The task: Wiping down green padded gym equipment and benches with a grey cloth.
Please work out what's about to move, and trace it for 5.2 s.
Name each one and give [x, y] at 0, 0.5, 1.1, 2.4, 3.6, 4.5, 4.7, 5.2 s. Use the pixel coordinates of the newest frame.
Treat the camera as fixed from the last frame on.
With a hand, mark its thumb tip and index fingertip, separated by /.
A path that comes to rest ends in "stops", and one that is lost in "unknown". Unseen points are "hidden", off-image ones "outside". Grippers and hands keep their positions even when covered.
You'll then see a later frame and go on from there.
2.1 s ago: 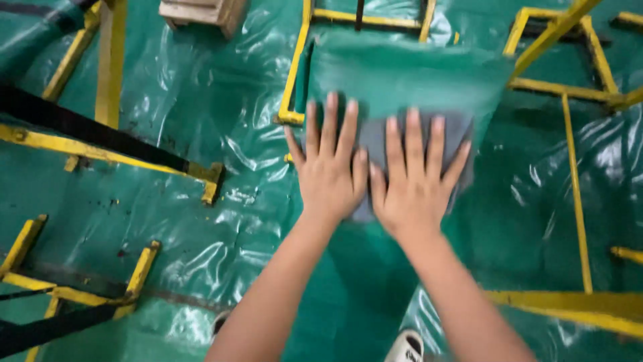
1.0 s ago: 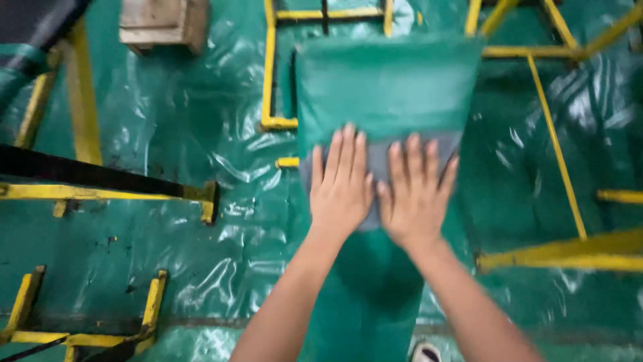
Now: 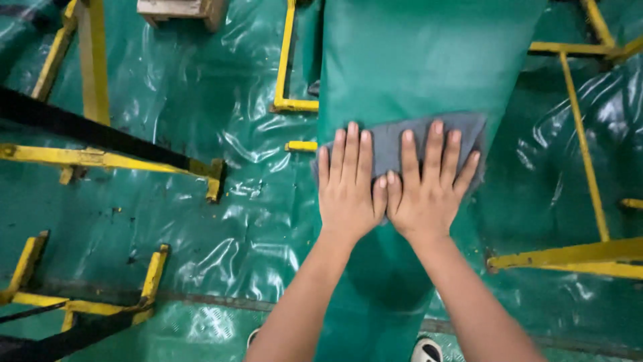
grey cloth: [397, 161] [391, 200] [394, 78] [396, 96] [418, 93] [375, 256] [372, 271] [379, 219]
left hand: [384, 178]/[363, 137] [383, 211]/[365, 170] [378, 50]/[366, 39] [381, 68]/[373, 46] [387, 65]/[380, 59] [360, 261]/[351, 230] [358, 282]/[351, 261] [368, 230]/[356, 192]
right hand: [392, 173]/[409, 134] [390, 210]/[405, 172] [390, 45]/[412, 43] [382, 67]/[405, 81] [408, 88]/[426, 49] [372, 274]/[394, 242] [369, 294]/[392, 265] [374, 239]/[397, 203]

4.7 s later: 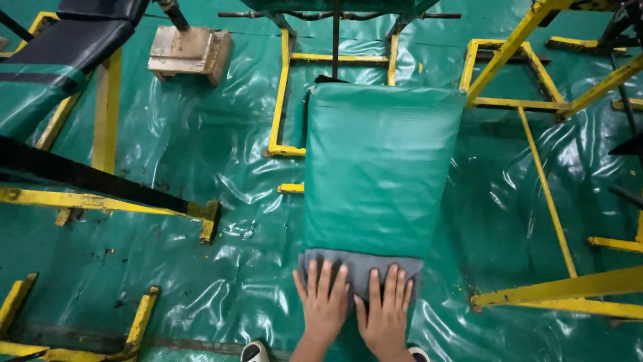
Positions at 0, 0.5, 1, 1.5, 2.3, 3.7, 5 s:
grey cloth: [360, 277] [365, 227] [369, 122] [372, 123] [377, 143] [367, 125] [384, 174]
left hand: [347, 288]/[341, 267] [356, 237]/[346, 204] [365, 117]/[355, 99] [367, 96]/[355, 107] [369, 154]/[355, 116] [358, 105]/[350, 103] [372, 190]/[364, 150]
right hand: [357, 298]/[377, 271] [360, 244]/[380, 213] [371, 118]/[379, 97] [374, 98]/[386, 108] [375, 162]/[385, 129] [370, 107]/[381, 117] [382, 198]/[394, 161]

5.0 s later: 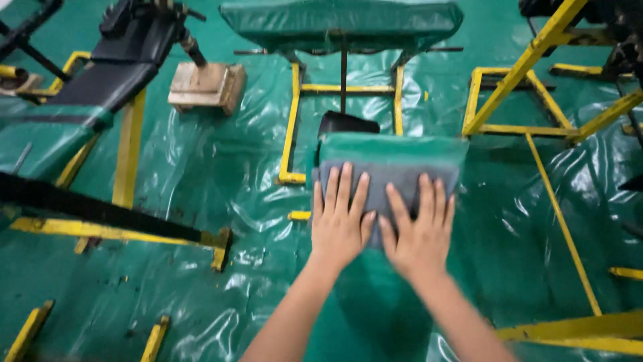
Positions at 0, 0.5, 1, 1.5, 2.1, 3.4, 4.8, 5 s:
grey cloth: [382, 196] [352, 157] [358, 154] [373, 221] [377, 168] [366, 181] [358, 181] [367, 188]
left hand: [372, 211]/[363, 174] [331, 150]/[326, 138] [328, 162]/[313, 143] [370, 243]/[343, 213] [371, 157]/[363, 136] [361, 189]/[348, 153] [353, 185]/[331, 154] [364, 189]/[361, 159]
right hand: [381, 218]/[391, 184] [341, 141]/[362, 139] [341, 144]/[350, 119] [382, 241]/[384, 210] [379, 144]/[394, 146] [369, 191]/[379, 160] [364, 176]/[370, 152] [369, 197]/[384, 172]

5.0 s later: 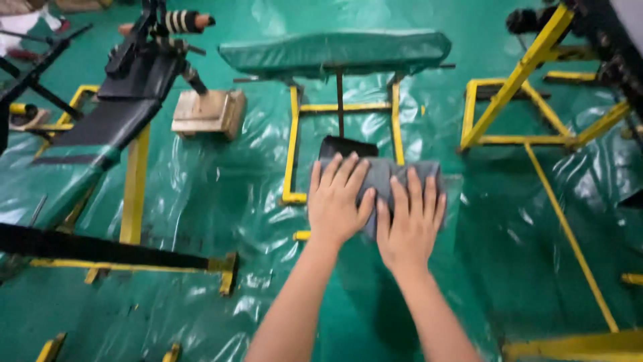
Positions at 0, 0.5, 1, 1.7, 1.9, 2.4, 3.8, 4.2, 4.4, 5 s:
grey cloth: [376, 191] [391, 181] [378, 181] [380, 274] [379, 292] [380, 194] [389, 207] [383, 208] [383, 207] [384, 237]
left hand: [373, 192]/[368, 161] [385, 177]/[381, 149] [377, 184]/[363, 153] [374, 281]/[359, 251] [375, 309]/[364, 280] [376, 208]/[364, 171] [385, 220]/[376, 185] [381, 216]/[361, 182] [382, 219]/[366, 183] [382, 255]/[367, 220]
right hand: [379, 200]/[393, 174] [388, 197]/[407, 170] [384, 190]/[398, 164] [383, 289]/[400, 260] [380, 309]/[399, 284] [382, 207]/[398, 173] [394, 218]/[415, 188] [387, 219]/[402, 190] [389, 220]/[404, 188] [390, 253]/[405, 222]

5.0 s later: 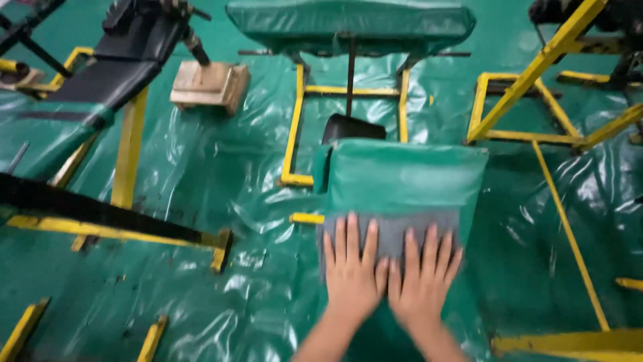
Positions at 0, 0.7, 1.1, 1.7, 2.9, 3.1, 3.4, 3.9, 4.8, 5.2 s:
grey cloth: [390, 241] [385, 168] [385, 165] [400, 246] [386, 264] [395, 268] [398, 307] outside outside outside
left hand: [386, 260]/[372, 223] [383, 156]/[371, 138] [380, 172]/[366, 136] [395, 269]/[383, 237] [378, 289]/[363, 258] [387, 291]/[372, 259] [390, 324]/[374, 297] outside outside outside
right hand: [395, 258]/[413, 227] [392, 151]/[403, 151] [389, 169]/[403, 137] [401, 265]/[420, 234] [381, 288]/[397, 259] [389, 293]/[405, 262] [396, 328]/[402, 296] outside outside outside

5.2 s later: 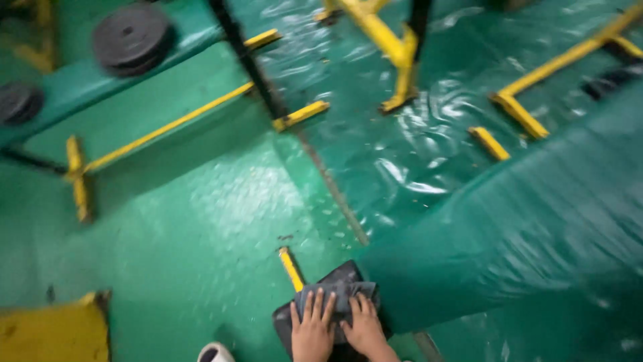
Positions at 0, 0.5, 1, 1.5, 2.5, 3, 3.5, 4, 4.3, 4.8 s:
grey cloth: [338, 305] [320, 314] [316, 316] [331, 320] [327, 353] [327, 331] [320, 338] [337, 292] [321, 330] [323, 320]
left hand: [333, 327]/[331, 293] [321, 334]/[316, 300] [312, 339]/[315, 308] [316, 345]/[316, 310] [301, 348]/[304, 317] [325, 341]/[322, 311] outside/[310, 336] [323, 304]/[317, 284] [286, 300]/[291, 291] [301, 320]/[292, 297]
right hand: [342, 324]/[351, 297] [330, 334]/[340, 300] [325, 337]/[339, 310] [348, 319]/[362, 302] [356, 353]/[377, 329] [335, 334]/[344, 312] [333, 348]/[341, 323] [342, 286]/[350, 264] [308, 344]/[326, 312] [322, 326]/[324, 299]

